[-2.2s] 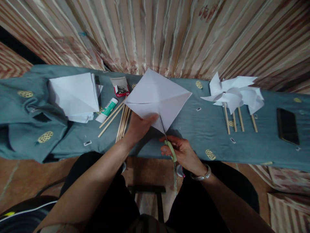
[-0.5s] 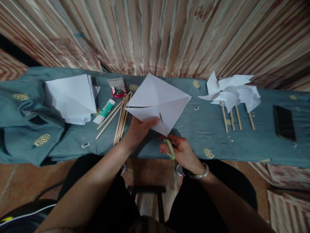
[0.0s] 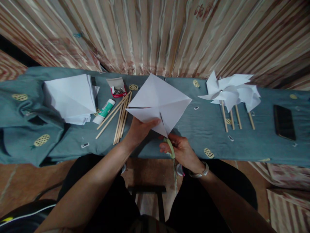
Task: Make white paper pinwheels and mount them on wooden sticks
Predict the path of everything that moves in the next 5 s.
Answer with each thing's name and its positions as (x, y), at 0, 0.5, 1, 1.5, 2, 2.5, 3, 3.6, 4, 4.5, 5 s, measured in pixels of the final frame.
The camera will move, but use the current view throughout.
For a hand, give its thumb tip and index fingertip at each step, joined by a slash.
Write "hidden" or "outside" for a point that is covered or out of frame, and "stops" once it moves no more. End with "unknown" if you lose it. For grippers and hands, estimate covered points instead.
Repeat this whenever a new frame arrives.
creased white paper square: (158, 105) (160, 106) (160, 106) (161, 106) (160, 106) (160, 107) (151, 100) (169, 119) (175, 131) (169, 111) (151, 98)
green-handled scissors: (167, 137) (168, 137) (168, 137) (169, 137) (168, 137) (167, 137) (166, 139) (213, 115) (200, 120) (198, 116) (179, 133)
left hand: (161, 120)/(154, 109) (162, 121)/(156, 112) (162, 122)/(156, 113) (163, 122)/(156, 113) (163, 122)/(156, 116) (163, 122)/(157, 118) (155, 115)/(148, 104) (166, 132)/(162, 120) (168, 138)/(166, 132) (170, 122)/(166, 118) (153, 107)/(145, 98)
right hand: (158, 146)/(158, 142) (159, 145)/(160, 144) (159, 144)/(161, 145) (160, 142)/(162, 146) (159, 143)/(161, 145) (158, 144)/(160, 144) (162, 150)/(160, 147) (210, 116)/(198, 118) (190, 125)/(191, 123) (186, 118)/(188, 118) (176, 137)/(169, 136)

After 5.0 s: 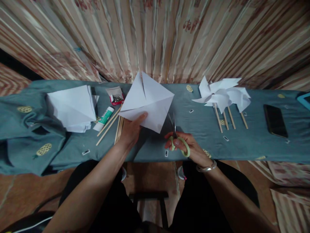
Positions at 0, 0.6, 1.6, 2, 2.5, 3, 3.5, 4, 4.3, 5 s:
green-handled scissors: (175, 136) (167, 144) (166, 143) (166, 142) (165, 143) (164, 143) (163, 143) (164, 143) (164, 143) (164, 145)
right hand: (172, 140)/(166, 139) (163, 151)/(160, 151) (162, 149)/(159, 149) (161, 148)/(158, 149) (159, 151)/(157, 149) (158, 152)/(157, 149) (156, 154)/(157, 149) (155, 153)/(157, 149) (155, 153)/(157, 149) (156, 153)/(157, 152)

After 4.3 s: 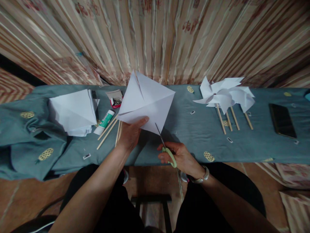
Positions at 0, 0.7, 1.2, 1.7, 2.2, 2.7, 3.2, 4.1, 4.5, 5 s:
creased white paper square: (146, 104) (145, 104) (154, 109) (155, 111) (155, 111) (154, 111) (157, 113) (157, 113) (155, 111) (157, 113)
left hand: (150, 117)/(141, 106) (149, 117)/(139, 104) (156, 122)/(147, 109) (157, 124)/(148, 110) (156, 123)/(149, 112) (156, 123)/(148, 111) (159, 125)/(150, 112) (158, 125)/(150, 112) (157, 124)/(149, 111) (159, 126)/(151, 112)
right hand: (156, 157)/(158, 153) (157, 158)/(158, 156) (161, 152)/(159, 153) (159, 152)/(159, 150) (157, 154)/(159, 150) (157, 153)/(159, 150) (159, 151)/(160, 150) (157, 152)/(160, 150) (158, 153)/(162, 151) (158, 153)/(157, 142)

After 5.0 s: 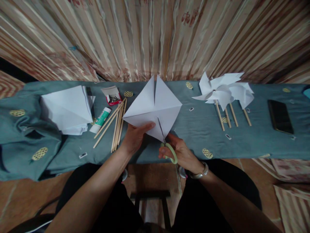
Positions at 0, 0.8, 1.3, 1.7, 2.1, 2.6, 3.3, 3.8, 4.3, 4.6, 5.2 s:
creased white paper square: (155, 110) (155, 111) (157, 114) (157, 113) (158, 111) (158, 111) (158, 112) (158, 112) (157, 112) (156, 110) (147, 107)
green-handled scissors: (165, 142) (168, 143) (166, 141) (166, 141) (165, 140) (165, 140) (164, 140) (164, 140) (164, 141) (163, 142) (192, 136)
left hand: (157, 123)/(149, 109) (155, 123)/(146, 109) (158, 126)/(151, 112) (159, 125)/(152, 115) (152, 117)/(152, 116) (152, 118)/(151, 118) (151, 118)/(153, 118) (152, 118)/(153, 119) (151, 119)/(153, 120) (148, 117)/(151, 118) (139, 112)/(139, 108)
right hand: (156, 151)/(155, 140) (162, 150)/(161, 152) (159, 148)/(159, 144) (156, 150)/(160, 149) (157, 146)/(162, 150) (155, 149)/(157, 147) (154, 148)/(156, 148) (154, 148)/(155, 147) (153, 148)/(156, 148) (154, 151)/(155, 150) (186, 144)/(180, 137)

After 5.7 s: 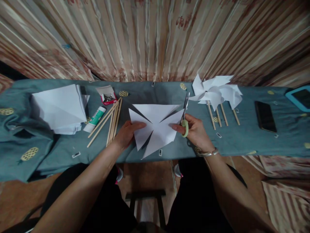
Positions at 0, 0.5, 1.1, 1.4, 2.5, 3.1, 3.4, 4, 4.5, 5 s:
creased white paper square: (155, 126) (158, 119) (157, 121) (150, 121) (142, 108) stops
green-handled scissors: (184, 118) (180, 117) (182, 116) (175, 120) (166, 142) stops
left hand: (147, 125)/(146, 126) (140, 117)/(153, 120) (158, 133)/(158, 128) (156, 131)/(151, 123) (148, 122)/(141, 112) (148, 123)/(143, 115) (148, 122)/(142, 115) (148, 123)/(143, 116) (148, 123)/(142, 113) (148, 123)/(141, 113)
right hand: (171, 128)/(176, 122) (168, 123)/(171, 119) (170, 119)/(174, 118) (162, 126)/(167, 122) (159, 151)/(162, 152) (160, 153)/(163, 153) (159, 153)/(162, 152) (160, 154)/(161, 152) (159, 154)/(161, 152) (160, 157)/(162, 151)

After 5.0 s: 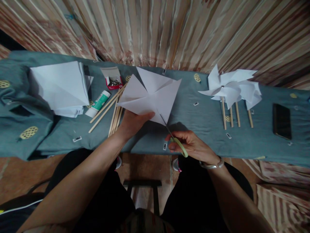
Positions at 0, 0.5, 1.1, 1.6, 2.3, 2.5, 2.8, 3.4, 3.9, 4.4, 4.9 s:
creased white paper square: (151, 96) (150, 97) (153, 99) (154, 100) (156, 102) (156, 102) (157, 103) (158, 104) stops
left hand: (155, 113)/(149, 102) (156, 112)/(148, 100) (157, 115)/(150, 102) (158, 117)/(152, 102) (160, 119)/(155, 108) (161, 119)/(155, 106) (162, 120)/(156, 107) (162, 122)/(157, 109) stops
right hand: (166, 151)/(167, 145) (167, 151)/(167, 144) (166, 151)/(167, 144) (166, 150)/(166, 143) (165, 148)/(167, 143) (166, 148)/(167, 142) (165, 148)/(167, 143) (165, 147)/(169, 144) stops

